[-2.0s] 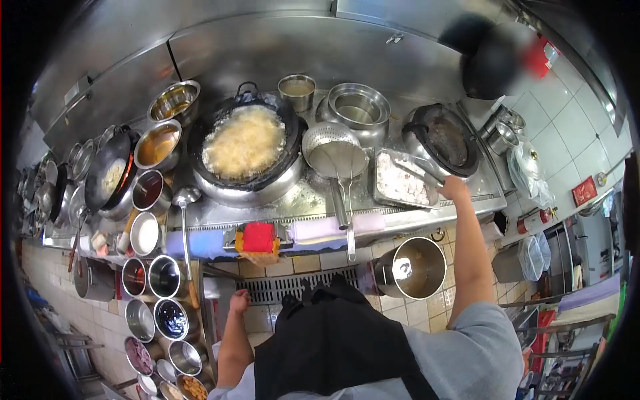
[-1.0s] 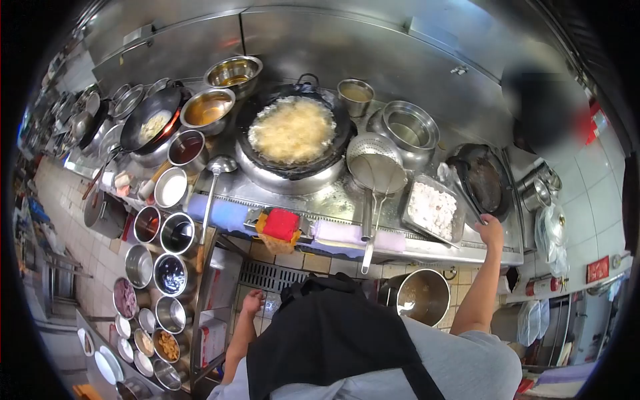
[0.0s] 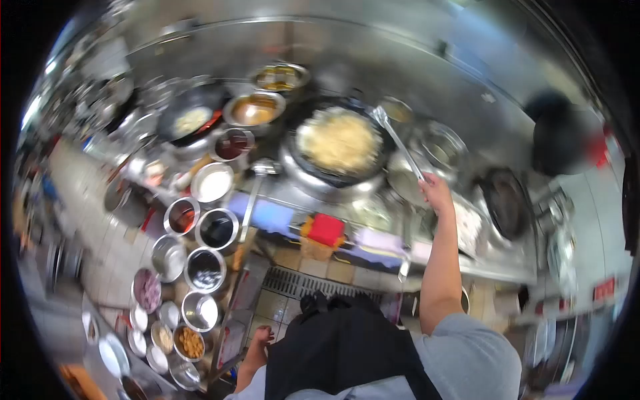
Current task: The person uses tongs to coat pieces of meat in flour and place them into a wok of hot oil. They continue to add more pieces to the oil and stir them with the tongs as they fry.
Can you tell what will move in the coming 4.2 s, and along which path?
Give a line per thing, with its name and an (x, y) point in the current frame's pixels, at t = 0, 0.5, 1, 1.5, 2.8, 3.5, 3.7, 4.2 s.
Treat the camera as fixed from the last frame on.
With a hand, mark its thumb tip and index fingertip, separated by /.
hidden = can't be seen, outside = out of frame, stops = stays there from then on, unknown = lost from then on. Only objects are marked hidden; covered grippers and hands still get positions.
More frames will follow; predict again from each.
metal tongs: (399, 143) (482, 246) (476, 229) (492, 222) (474, 171) (480, 153) (455, 137) (425, 142)
floured meat piece: hidden hidden (471, 208) (481, 192) hidden (460, 155) (428, 130) hidden
left hand: (272, 326)/(272, 322) (295, 289)/(295, 288) (307, 285)/(306, 285) (307, 298)/(306, 298) (288, 303)/(287, 302) (300, 333)/(299, 333) (304, 300)/(301, 300) (320, 323)/(319, 326)
right hand: (419, 177)/(421, 172) (488, 271)/(496, 268) (484, 249)/(486, 248) (500, 252)/(505, 247) (485, 169)/(485, 158) (502, 152)/(500, 144) (484, 146)/(481, 135) (447, 166)/(447, 157)

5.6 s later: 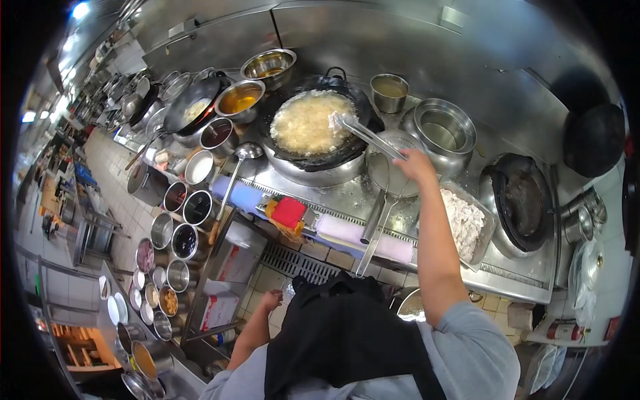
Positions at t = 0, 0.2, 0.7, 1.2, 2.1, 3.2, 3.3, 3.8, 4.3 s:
metal tongs: (371, 137) (393, 135) (488, 243) (492, 238) (487, 204) (427, 140) (458, 172) (458, 230) (483, 247)
left hand: (281, 292)/(283, 291) (287, 294)/(288, 293) (295, 282)/(296, 283) (306, 270)/(308, 268) (296, 267)/(297, 266) (279, 311)/(283, 310) (281, 312)/(284, 312) (304, 261)/(306, 260) (281, 292)/(282, 294)
right hand: (397, 161)/(402, 149) (413, 166)/(421, 154) (500, 270)/(509, 261) (499, 266)/(504, 261) (509, 224)/(510, 218) (445, 180)/(450, 174) (474, 212)/(481, 204) (469, 255)/(479, 244) (487, 275)/(496, 270)

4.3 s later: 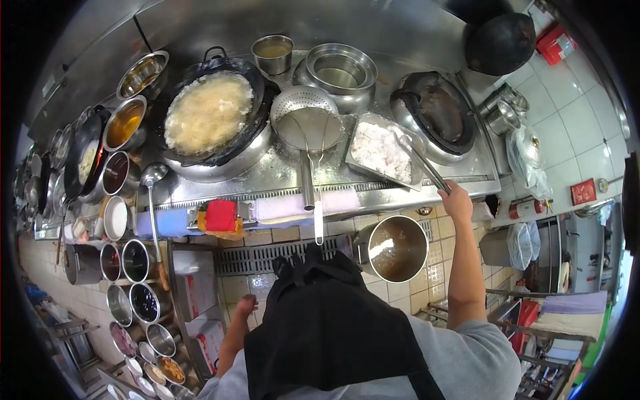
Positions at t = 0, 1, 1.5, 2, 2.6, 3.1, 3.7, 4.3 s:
metal tongs: (426, 166) (406, 194) (415, 167) (410, 141) (268, 113) (382, 92) (411, 135) (347, 61)
floured meat piece: hidden hidden hidden (386, 136) (222, 105) hidden hidden hidden
left hand: (255, 295)/(257, 297) (274, 271)/(275, 270) (275, 280)/(275, 278) (272, 286)/(271, 283) (254, 294)/(254, 291) (263, 300)/(263, 297) (261, 259)/(260, 259) (269, 228)/(266, 224)
right hand: (441, 189)/(447, 181) (409, 217)/(398, 221) (425, 195)/(429, 192) (436, 148)/(435, 145) (304, 124)/(306, 110) (410, 116)/(412, 106) (431, 149)/(437, 141) (395, 92)/(396, 77)

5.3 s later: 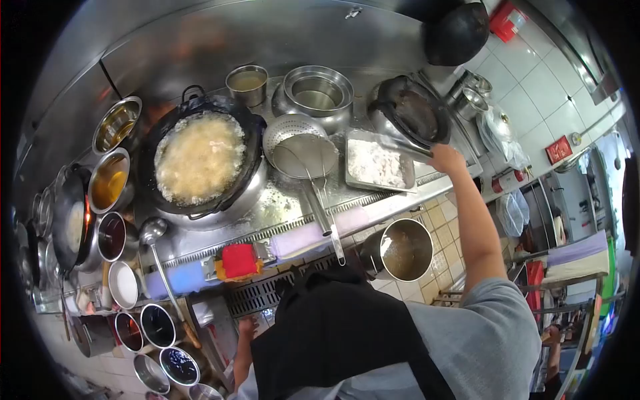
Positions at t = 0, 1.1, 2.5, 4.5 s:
metal tongs: (402, 146) (212, 145) (413, 169) (282, 95)
left hand: (256, 314)/(257, 314) (244, 323)/(246, 323) (254, 310)/(254, 310) (263, 342)/(261, 337)
right hand: (427, 160)/(434, 152) (247, 147)/(251, 136) (430, 193)/(436, 184) (314, 120)/(316, 112)

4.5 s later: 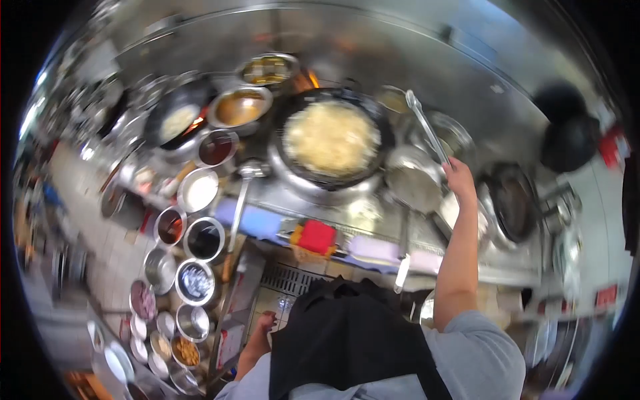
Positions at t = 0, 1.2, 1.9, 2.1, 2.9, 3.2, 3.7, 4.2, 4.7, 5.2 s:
metal tongs: (428, 129) (405, 134) (518, 227) (500, 243) (506, 256) (490, 238) (495, 251) (494, 218) (387, 152) (503, 211)
floured meat piece: hidden hidden hidden hidden hidden hidden hidden (478, 182) (350, 139) hidden
left hand: (276, 317)/(277, 312) (292, 301)/(291, 299) (311, 287)/(311, 288) (316, 272)/(317, 273) (315, 292)/(315, 292) (321, 279)/(320, 281) (313, 291)/(312, 292) (310, 285)/(311, 286) (300, 304)/(300, 304) (312, 307)/(312, 308)
right hand: (443, 161)/(447, 157) (430, 158)/(433, 148) (525, 251)/(532, 245) (511, 261)/(517, 256) (509, 272)/(516, 265) (499, 261)/(505, 254) (499, 271)/(505, 265) (500, 245)/(505, 236) (410, 173)/(410, 161) (508, 234)/(514, 224)

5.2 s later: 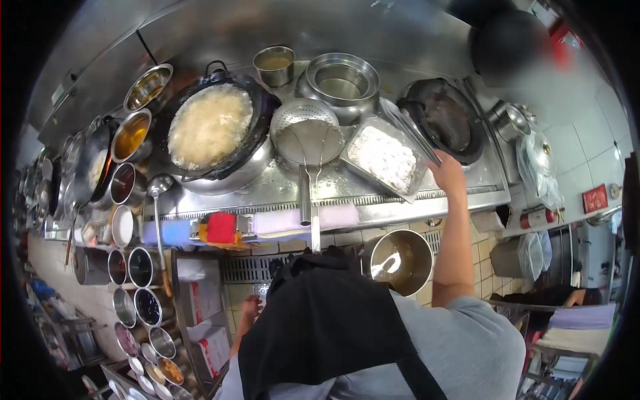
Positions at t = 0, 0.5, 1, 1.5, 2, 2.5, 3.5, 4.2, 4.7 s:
metal tongs: (413, 133) (412, 148) (406, 158) (406, 156) (315, 124) (288, 109) (410, 168) (431, 185) (429, 189)
left hand: (258, 294)/(260, 294) (246, 261)/(248, 259) (253, 310)/(254, 310) (247, 273)/(249, 270) (251, 291)/(251, 290) (256, 300)/(258, 302) (265, 287)/(266, 286) (273, 275)/(273, 273) (277, 282)/(277, 282)
right hand: (428, 160)/(435, 145) (426, 168)/(432, 157) (424, 177)/(429, 165) (424, 174)/(428, 162) (357, 150)/(356, 132) (326, 134)/(327, 124) (427, 189)/(431, 179) (441, 210)/(447, 201) (437, 214)/(444, 205)

